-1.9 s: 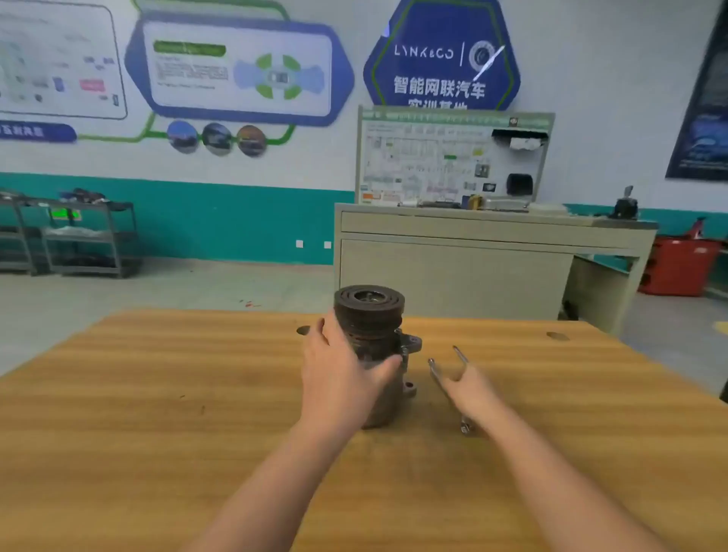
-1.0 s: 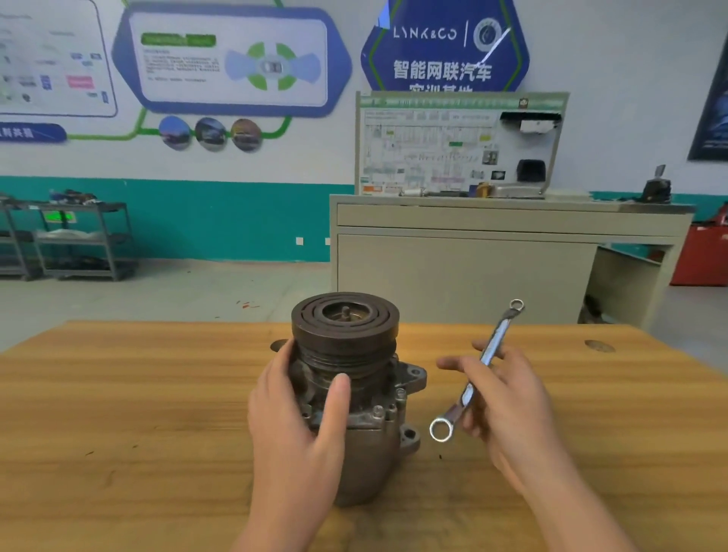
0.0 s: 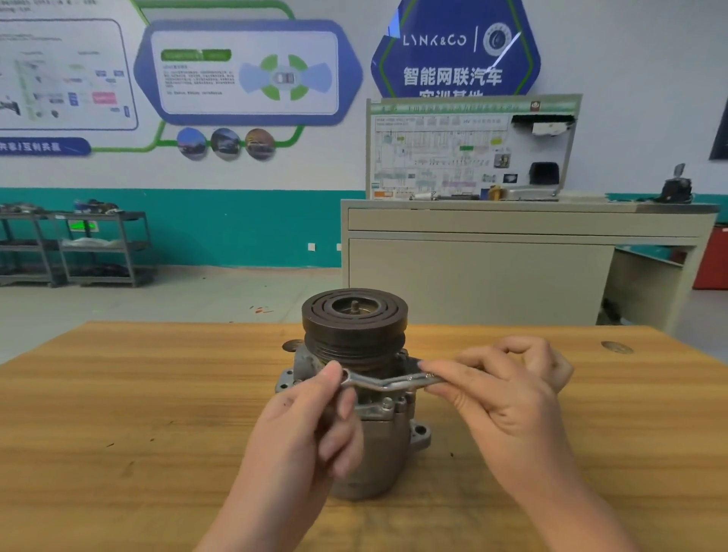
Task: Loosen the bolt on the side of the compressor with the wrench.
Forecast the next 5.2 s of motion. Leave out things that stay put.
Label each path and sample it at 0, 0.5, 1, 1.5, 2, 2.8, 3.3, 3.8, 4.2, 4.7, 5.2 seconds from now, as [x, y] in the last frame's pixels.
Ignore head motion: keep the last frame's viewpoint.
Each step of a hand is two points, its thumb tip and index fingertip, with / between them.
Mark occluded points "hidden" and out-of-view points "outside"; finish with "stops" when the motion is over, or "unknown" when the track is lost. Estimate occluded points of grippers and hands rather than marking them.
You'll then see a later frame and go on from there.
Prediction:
silver offset ring wrench: [438, 379] [466, 387] [515, 457] [461, 415] [395, 459] [495, 373] [468, 432] [394, 445] [482, 466] [478, 356] [474, 385]
grey metal compressor with pulley: [356, 393] [356, 393] [351, 399] [343, 404] [339, 404] [323, 404] [322, 402] [314, 407] [323, 400] [324, 402] [321, 405]
left hand: [340, 368]/[345, 425] [398, 431]/[368, 451] [357, 425]/[330, 331] [375, 409]/[293, 350] [366, 410]/[292, 346] [328, 414]/[304, 351] [337, 402]/[281, 343] [326, 407]/[308, 365] [385, 422]/[389, 390] [370, 423]/[380, 391] [349, 428]/[272, 316]
right hand: [433, 376]/[420, 353] [443, 360]/[419, 388] [435, 388]/[405, 385] [400, 354]/[406, 396] [385, 365]/[377, 405] [473, 331]/[459, 345] [395, 361]/[379, 382] [361, 364]/[362, 402] [451, 366]/[399, 385] [469, 337]/[454, 331] [448, 359]/[438, 362]

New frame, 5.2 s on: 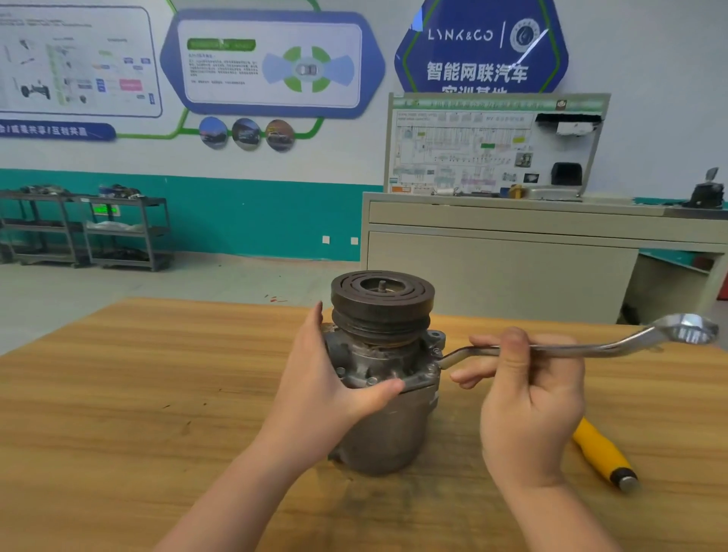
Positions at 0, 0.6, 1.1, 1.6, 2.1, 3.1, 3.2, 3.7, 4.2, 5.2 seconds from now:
silver offset ring wrench: [552, 351] [556, 379] [552, 328] [399, 410] [525, 355] [528, 372] [514, 381] [553, 387] [551, 344] [527, 341]
left hand: [411, 393]/[330, 291] [388, 380]/[347, 303] [386, 383]/[355, 318] [390, 385]/[359, 319] [388, 381]/[356, 317] [388, 384]/[355, 316] [386, 383]/[357, 318] [384, 382]/[353, 316] [393, 385]/[349, 315] [385, 383]/[356, 317]
right hand: [523, 327]/[514, 330] [542, 347]/[501, 359] [537, 308]/[523, 317] [402, 377]/[400, 371] [520, 333]/[506, 332] [471, 344]/[460, 346] [459, 347]/[449, 349] [510, 345]/[491, 342] [519, 321]/[511, 327] [517, 323]/[502, 320]

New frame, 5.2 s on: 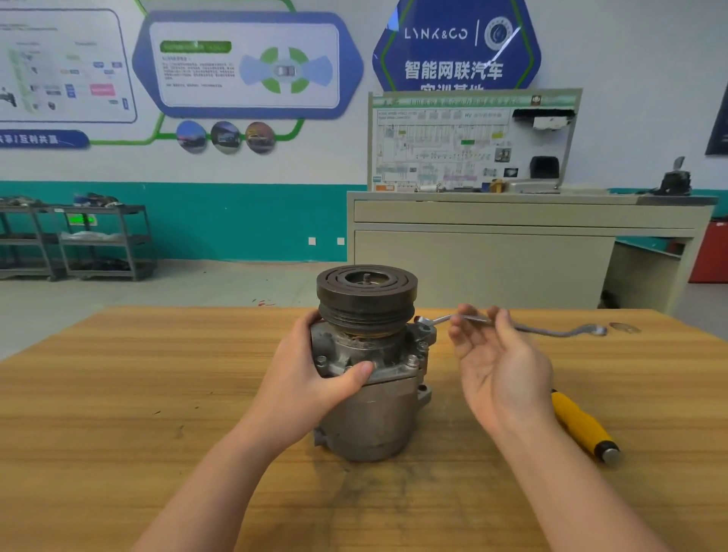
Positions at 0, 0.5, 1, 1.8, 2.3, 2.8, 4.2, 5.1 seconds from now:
silver offset ring wrench: [510, 326] [485, 372] [474, 369] [523, 313] [416, 398] [489, 326] [523, 319] [574, 405]
grey metal compressor with pulley: [367, 363] [368, 363] [366, 363] [367, 363] [365, 363] [369, 368] [378, 393] [379, 394]
left hand: [376, 373]/[345, 311] [377, 372]/[342, 308] [374, 372]/[341, 308] [374, 367]/[343, 311] [377, 371]/[337, 316] [368, 374]/[344, 319] [384, 395]/[346, 340] [373, 408]/[328, 332]
right hand: [500, 308]/[486, 306] [434, 340]/[422, 336] [432, 342]/[416, 341] [505, 299]/[490, 309] [394, 364]/[396, 363] [472, 318]/[473, 315] [502, 298]/[490, 304] [532, 369]/[546, 356]

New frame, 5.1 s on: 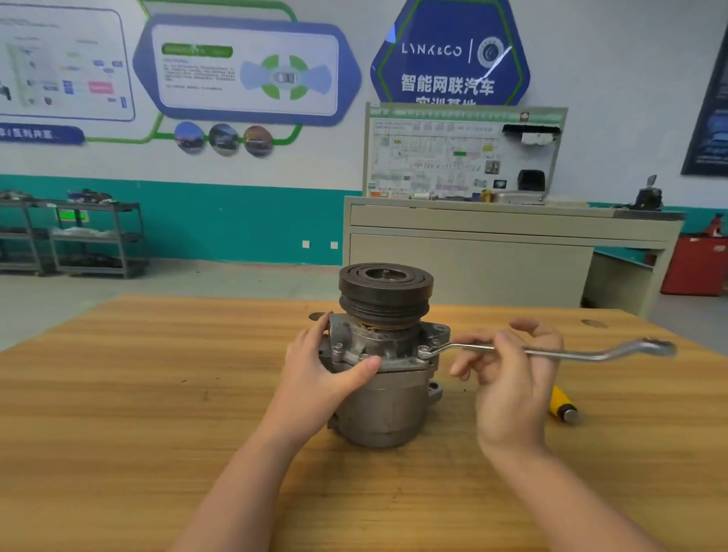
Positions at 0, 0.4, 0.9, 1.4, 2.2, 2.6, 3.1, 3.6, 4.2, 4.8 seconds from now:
silver offset ring wrench: [532, 352] [515, 307] [527, 310] [475, 346] [537, 303] [516, 305] [472, 382] [520, 292] [451, 371] [476, 329]
left hand: [380, 360]/[340, 308] [380, 367]/[338, 308] [388, 368]/[338, 307] [385, 369]/[335, 307] [383, 369]/[335, 308] [397, 368]/[326, 312] [395, 364]/[331, 316] [380, 356]/[338, 324] [371, 353]/[328, 315] [387, 364]/[335, 299]
right hand: [503, 328]/[513, 316] [497, 296]/[503, 293] [495, 294]/[486, 305] [447, 328]/[436, 327] [523, 291]/[519, 287] [482, 299]/[476, 305] [436, 350]/[428, 343] [503, 285]/[496, 288] [419, 342]/[428, 343] [463, 326]/[456, 324]

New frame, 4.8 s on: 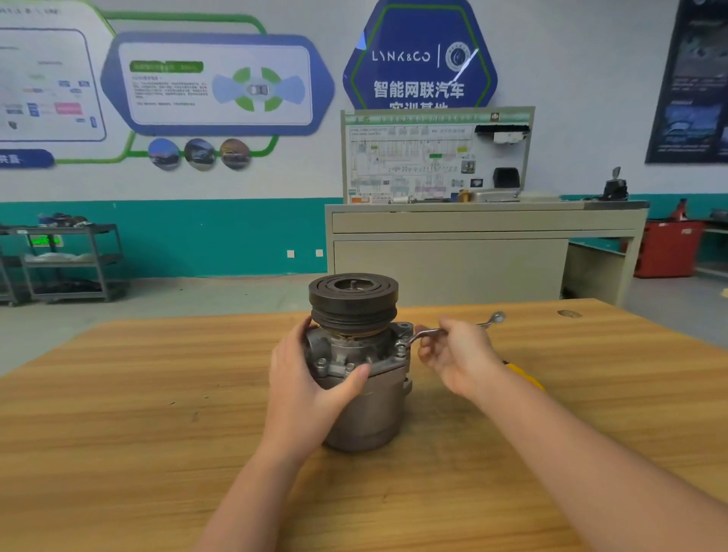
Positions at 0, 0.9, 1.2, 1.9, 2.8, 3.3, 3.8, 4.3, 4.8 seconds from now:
silver offset ring wrench: [453, 330] [485, 345] [462, 352] [453, 329] [409, 379] [467, 325] [487, 293] [397, 379] [449, 328]
left hand: [368, 371]/[316, 312] [353, 364]/[305, 315] [351, 359]/[307, 315] [341, 359]/[307, 313] [360, 369]/[313, 321] stops
right hand: [441, 328]/[434, 327] [440, 327]/[438, 320] [418, 323]/[419, 318] [430, 323]/[428, 316] [379, 327]/[399, 367] [451, 290]/[440, 315] [462, 286]/[458, 290] [394, 364]/[388, 349] [440, 321]/[437, 321]

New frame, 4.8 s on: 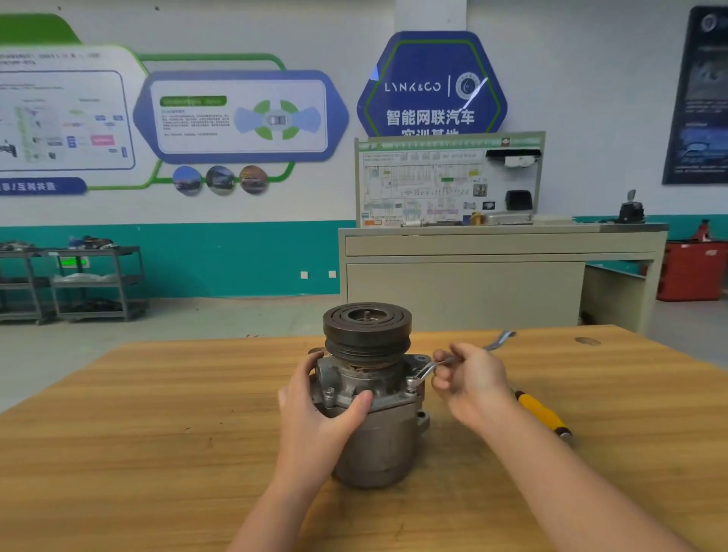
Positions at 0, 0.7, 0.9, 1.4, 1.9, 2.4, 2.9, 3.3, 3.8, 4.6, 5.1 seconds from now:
silver offset ring wrench: [462, 357] [472, 349] [414, 417] [432, 404] [494, 367] [494, 324] [413, 435] [504, 375] [508, 339] [464, 422] [499, 330]
left hand: [369, 398]/[326, 350] [368, 404]/[322, 346] [372, 401]/[324, 347] [373, 399]/[325, 348] [372, 399]/[323, 347] [370, 398]/[327, 350] [366, 402]/[326, 347] [363, 399]/[322, 345] [350, 387]/[316, 341] [356, 388]/[317, 346] [356, 387]/[293, 336]
right hand: [453, 350]/[450, 351] [436, 342]/[425, 352] [397, 395]/[397, 388] [401, 394]/[412, 374] [483, 349]/[477, 350] [476, 315]/[469, 327] [391, 403]/[392, 395] [483, 350]/[460, 358] [477, 326]/[454, 338] [422, 377]/[418, 382] [479, 315]/[468, 322]

